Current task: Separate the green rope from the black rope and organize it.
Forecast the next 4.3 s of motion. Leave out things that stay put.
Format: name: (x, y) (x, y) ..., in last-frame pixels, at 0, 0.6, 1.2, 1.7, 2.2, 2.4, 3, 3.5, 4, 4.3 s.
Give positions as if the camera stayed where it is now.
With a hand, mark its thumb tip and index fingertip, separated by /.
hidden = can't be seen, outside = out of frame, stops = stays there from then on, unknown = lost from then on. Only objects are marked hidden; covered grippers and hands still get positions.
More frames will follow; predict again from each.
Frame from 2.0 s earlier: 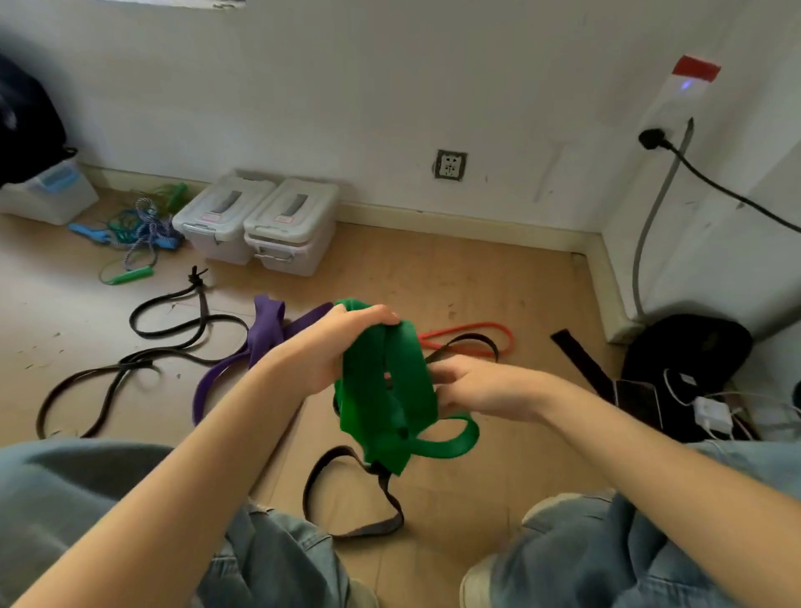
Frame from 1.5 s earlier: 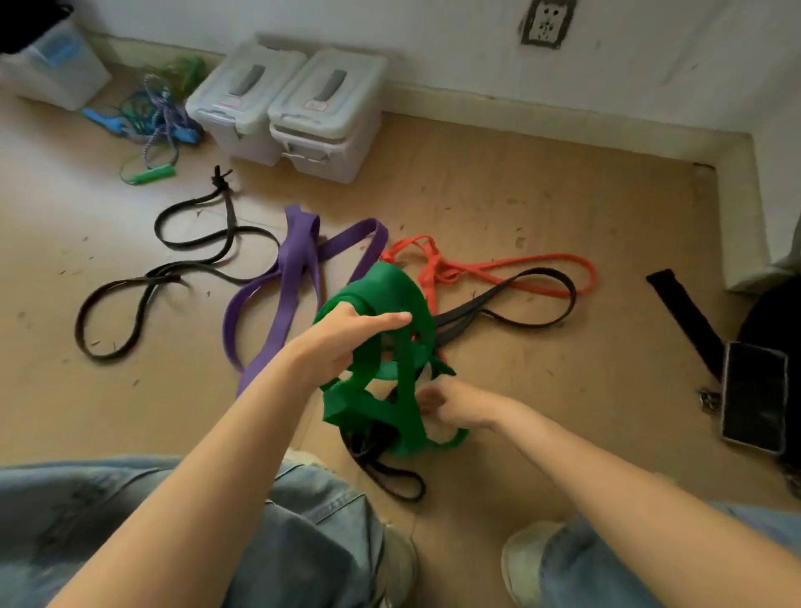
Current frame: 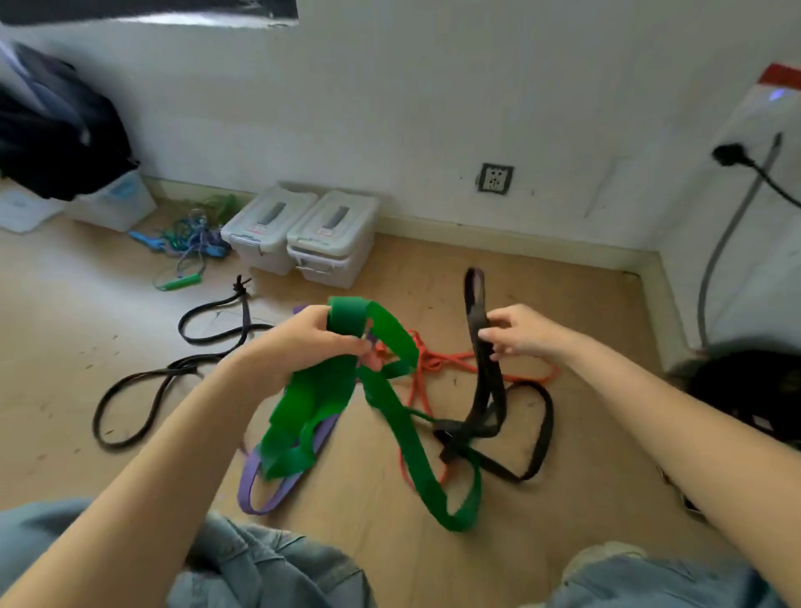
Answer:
green resistance band: (350, 382) (358, 404) (391, 437) (347, 458) (384, 457) (395, 456) stops
wide black resistance band: (488, 395) (448, 455) (477, 444) (465, 436) (453, 358) (449, 289) (387, 394) (236, 342) (186, 350) (226, 337)
left hand: (372, 353)/(378, 342) (397, 355)/(395, 358) (428, 452)/(428, 437) (358, 410)/(350, 400) (417, 434)/(365, 381) (478, 359)/(483, 338) (428, 366)/(420, 353) (227, 339)/(221, 298) (176, 351)/(144, 318) (264, 387)/(246, 364)
right hand: (481, 333)/(478, 335) (501, 415)/(494, 417) (506, 472)/(500, 458) (418, 468)/(398, 429) (458, 334)/(457, 335) (468, 265)/(462, 270) (435, 299)/(413, 329) (221, 265)/(210, 275) (214, 324)/(224, 326) (296, 328)/(291, 328)

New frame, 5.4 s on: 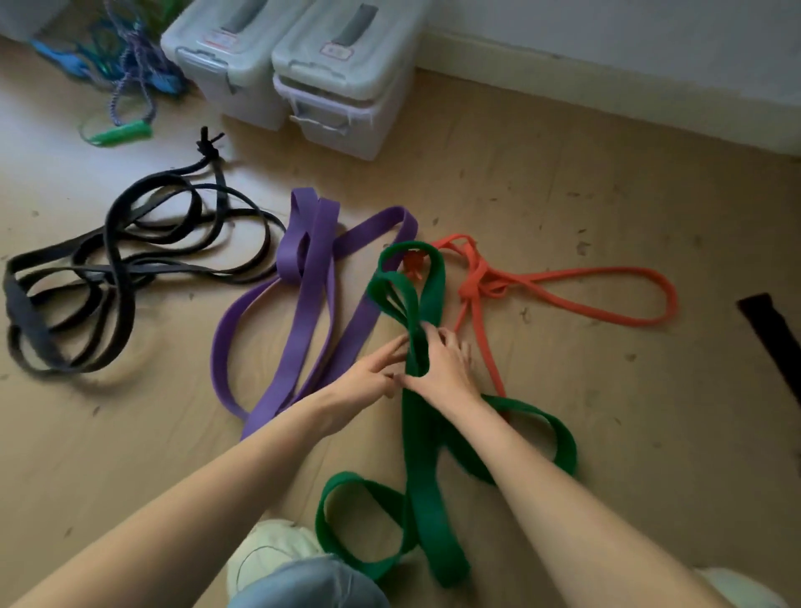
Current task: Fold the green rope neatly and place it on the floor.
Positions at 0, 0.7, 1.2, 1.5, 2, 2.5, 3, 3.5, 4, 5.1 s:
green resistance band: (422, 407) (756, 524) (753, 510) (753, 510) (753, 510) (753, 510) (799, 533) hidden hidden hidden
knotted orange band: (491, 283) (491, 283) (501, 290) (515, 334) (449, 460) (462, 441) (480, 430) outside stops
left hand: (381, 396)/(410, 335) (566, 372)/(577, 334) (492, 297)/(495, 257) (526, 320)/(514, 314) (437, 415)/(425, 392) (469, 364)/(467, 324) (516, 438)/(507, 399) outside unknown
right hand: (398, 368)/(425, 319) (725, 446)/(742, 439) (549, 330)/(554, 287) (559, 284)/(544, 273) (489, 434)/(487, 386) (536, 397)/(521, 372) (564, 433)/(572, 380) outside unknown

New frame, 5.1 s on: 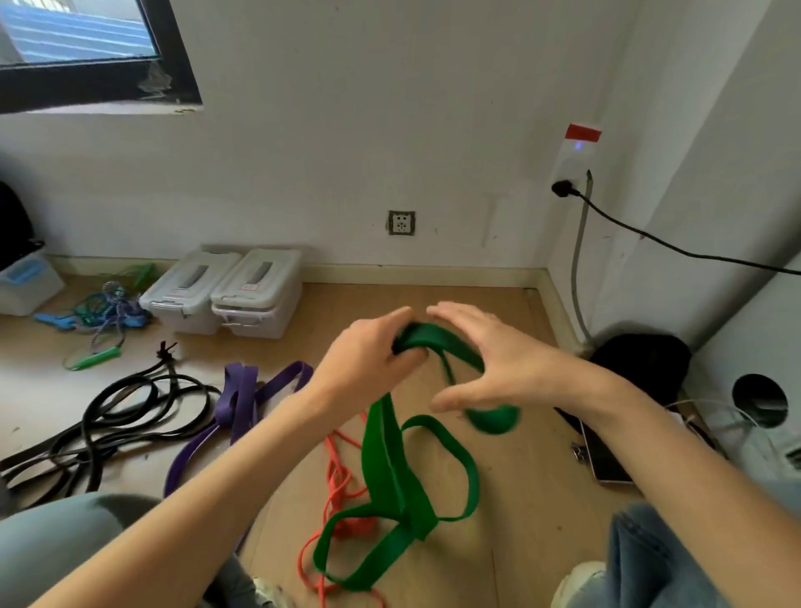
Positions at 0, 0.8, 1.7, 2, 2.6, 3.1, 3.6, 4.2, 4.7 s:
green resistance band: (394, 432) (411, 345) (418, 385) (360, 282) (388, 423) (420, 386) (439, 395) (426, 452) (506, 440)
left hand: (426, 342)/(426, 334) (409, 293)/(406, 278) (426, 377)/(439, 373) (376, 250)/(381, 240) (427, 334)/(445, 300) (414, 403)/(419, 404) (443, 341)/(444, 321) (430, 359)/(426, 345) (414, 392)/(412, 398)
right hand: (420, 402)/(415, 312) (462, 375)/(457, 326) (442, 327)/(445, 307) (506, 286)/(510, 275) (422, 365)/(420, 336) (467, 317)/(466, 280) (445, 343)/(447, 310) (437, 358)/(446, 319) (469, 322)/(458, 308)

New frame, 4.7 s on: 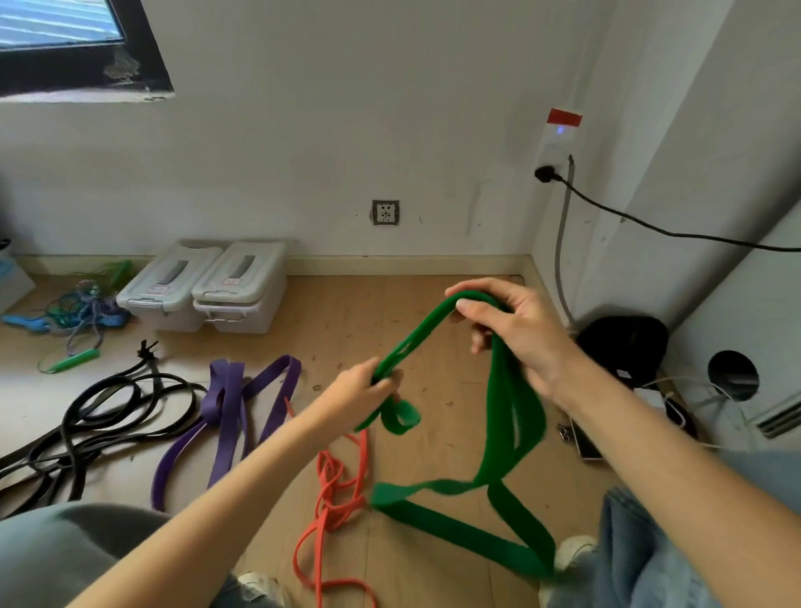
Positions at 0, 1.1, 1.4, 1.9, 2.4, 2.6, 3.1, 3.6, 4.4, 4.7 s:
green resistance band: (494, 420) (514, 376) (460, 422) (468, 375) (448, 371) (441, 373) (421, 365) (426, 386) (418, 386) (416, 387)
left hand: (403, 380)/(401, 386) (342, 422)/(341, 370) (441, 383)/(443, 331) (412, 301)/(425, 296) (418, 390)/(425, 352) (434, 330)/(428, 303) (452, 362)/(454, 315) (441, 337)/(443, 307) (445, 356)/(439, 332) (448, 363)/(447, 347)
right hand: (455, 307)/(444, 294) (514, 261)/(511, 247) (431, 349)/(428, 305) (475, 407)/(488, 399) (442, 283)/(435, 261) (433, 298)/(424, 271) (424, 306)/(420, 277) (426, 321)/(424, 276) (427, 299)/(420, 276) (407, 329)/(402, 266)

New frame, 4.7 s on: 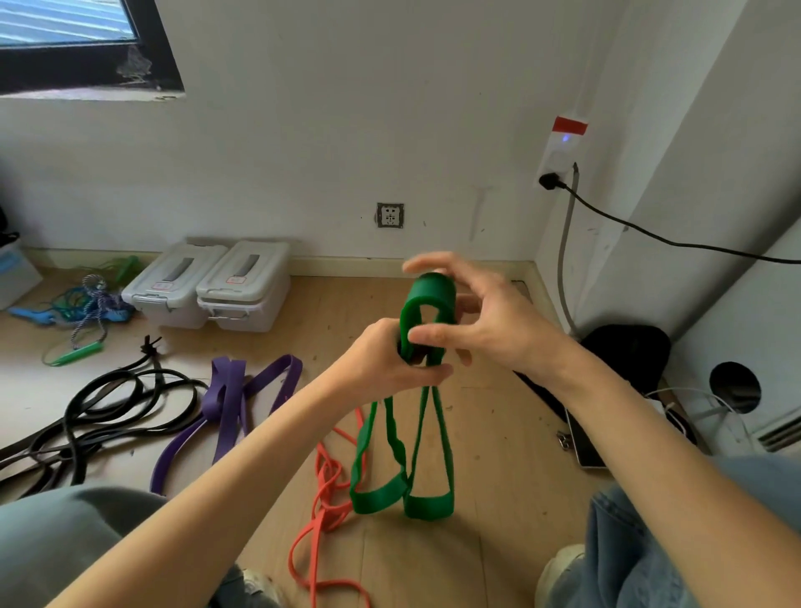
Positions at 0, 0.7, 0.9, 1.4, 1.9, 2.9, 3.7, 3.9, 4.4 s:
green resistance band: (416, 389) (364, 430) (388, 434) (427, 356) (445, 450) (449, 422) (465, 428) stops
left hand: (448, 366)/(448, 350) (422, 392)/(425, 380) (416, 386)/(420, 374) (421, 415)/(418, 393) (430, 424)/(419, 433) (427, 447)/(411, 434) (450, 451)/(430, 437) (454, 453)/(433, 443) (461, 460)/(441, 452)
right hand: (408, 330)/(405, 268) (453, 414)/(455, 325) (423, 398)/(428, 380) (464, 298)/(468, 301) (459, 421)/(475, 425) (451, 411)/(478, 385) (466, 447)/(492, 428) (452, 414)/(458, 381) (469, 390)/(461, 377)

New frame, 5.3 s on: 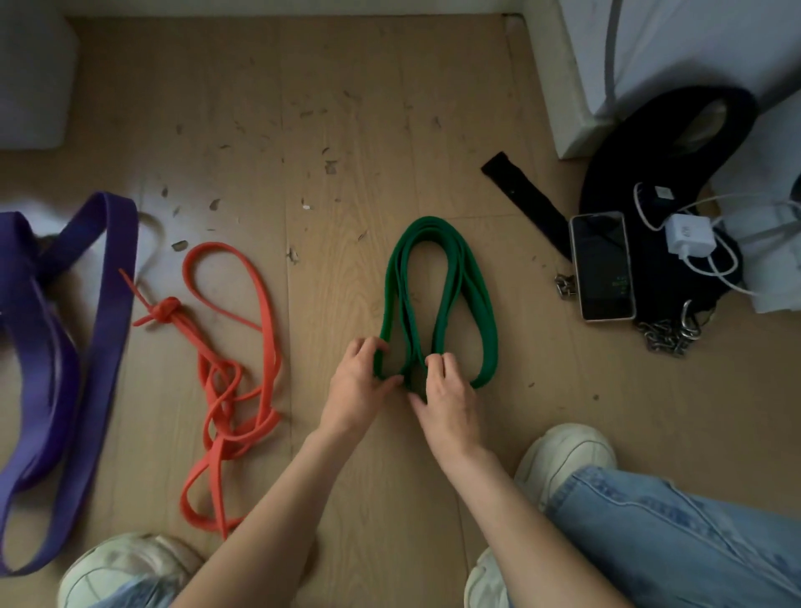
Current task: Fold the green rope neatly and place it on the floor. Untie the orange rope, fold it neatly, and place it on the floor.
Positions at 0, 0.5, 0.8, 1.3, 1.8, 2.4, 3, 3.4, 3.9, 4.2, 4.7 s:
green resistance band: (438, 307) (436, 311) (433, 312) (434, 313) (434, 317) (433, 334) stops
knotted orange band: (228, 395) (228, 395) (228, 395) (228, 395) (228, 395) (253, 402) (189, 358) hidden hidden outside outside
left hand: (395, 375)/(386, 349) (395, 384)/(384, 346) (382, 389)/(367, 338) (397, 395)/(375, 335) (384, 386)/(366, 348) (204, 387)/(185, 384) (118, 304)/(117, 290) unknown
right hand: (409, 386)/(426, 357) (395, 397)/(405, 360) (393, 393)/(400, 354) (446, 373)/(471, 324) (455, 361)/(461, 345) (234, 341)/(244, 329) (55, 290)/(49, 218) unknown

